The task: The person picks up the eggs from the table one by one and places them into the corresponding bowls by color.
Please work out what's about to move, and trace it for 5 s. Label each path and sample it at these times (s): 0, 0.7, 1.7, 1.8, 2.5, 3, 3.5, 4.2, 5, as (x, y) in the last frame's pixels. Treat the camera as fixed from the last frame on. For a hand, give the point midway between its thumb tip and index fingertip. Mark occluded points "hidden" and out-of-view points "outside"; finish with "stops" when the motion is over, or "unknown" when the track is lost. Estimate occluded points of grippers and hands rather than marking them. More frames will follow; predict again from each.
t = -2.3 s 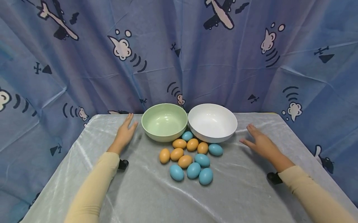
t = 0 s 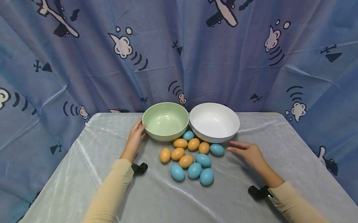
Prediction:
blue egg: (217, 150) (217, 150) (217, 150) (217, 150) (217, 151) (215, 149) (211, 143) (208, 127) (204, 119)
right hand: (234, 144) (229, 146) (224, 148) (224, 148) (223, 149) (222, 145) (218, 140) (215, 125) (211, 118)

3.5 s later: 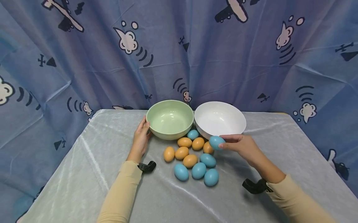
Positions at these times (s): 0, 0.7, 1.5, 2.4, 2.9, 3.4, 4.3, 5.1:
blue egg: (217, 143) (214, 127) (210, 118) (207, 122) (207, 125) (207, 127) (206, 127) (213, 130)
right hand: (224, 140) (221, 125) (217, 117) (214, 120) (214, 123) (214, 125) (214, 122) (219, 124)

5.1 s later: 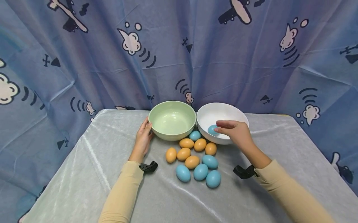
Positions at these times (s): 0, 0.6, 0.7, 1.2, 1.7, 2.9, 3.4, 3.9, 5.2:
right hand: (221, 125) (225, 144) (226, 147) (226, 161) (225, 170) (220, 175) (218, 176) (217, 177) (219, 174)

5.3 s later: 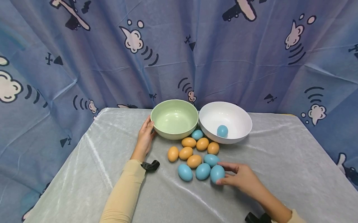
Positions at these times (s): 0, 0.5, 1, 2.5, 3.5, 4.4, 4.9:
blue egg: (218, 175) (223, 161) (222, 149) (222, 125) (217, 118) (215, 120) (215, 123)
right hand: (222, 172) (226, 157) (226, 145) (227, 122) (222, 116) (220, 118) (220, 121)

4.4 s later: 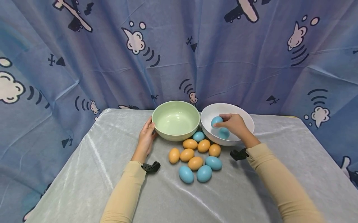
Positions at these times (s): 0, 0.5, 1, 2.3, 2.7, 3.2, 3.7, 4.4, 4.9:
right hand: (222, 120) (221, 123) (221, 125) (221, 126) (223, 119) (221, 124) (227, 136) (229, 150) (226, 151)

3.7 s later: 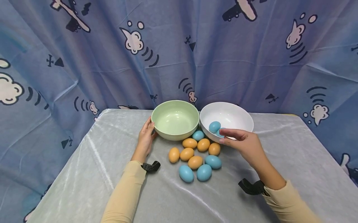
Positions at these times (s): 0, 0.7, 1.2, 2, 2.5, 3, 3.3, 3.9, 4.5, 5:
right hand: (226, 135) (228, 149) (225, 149) (229, 149) (228, 149) (225, 151) (225, 151) (223, 155) (222, 158) (221, 159)

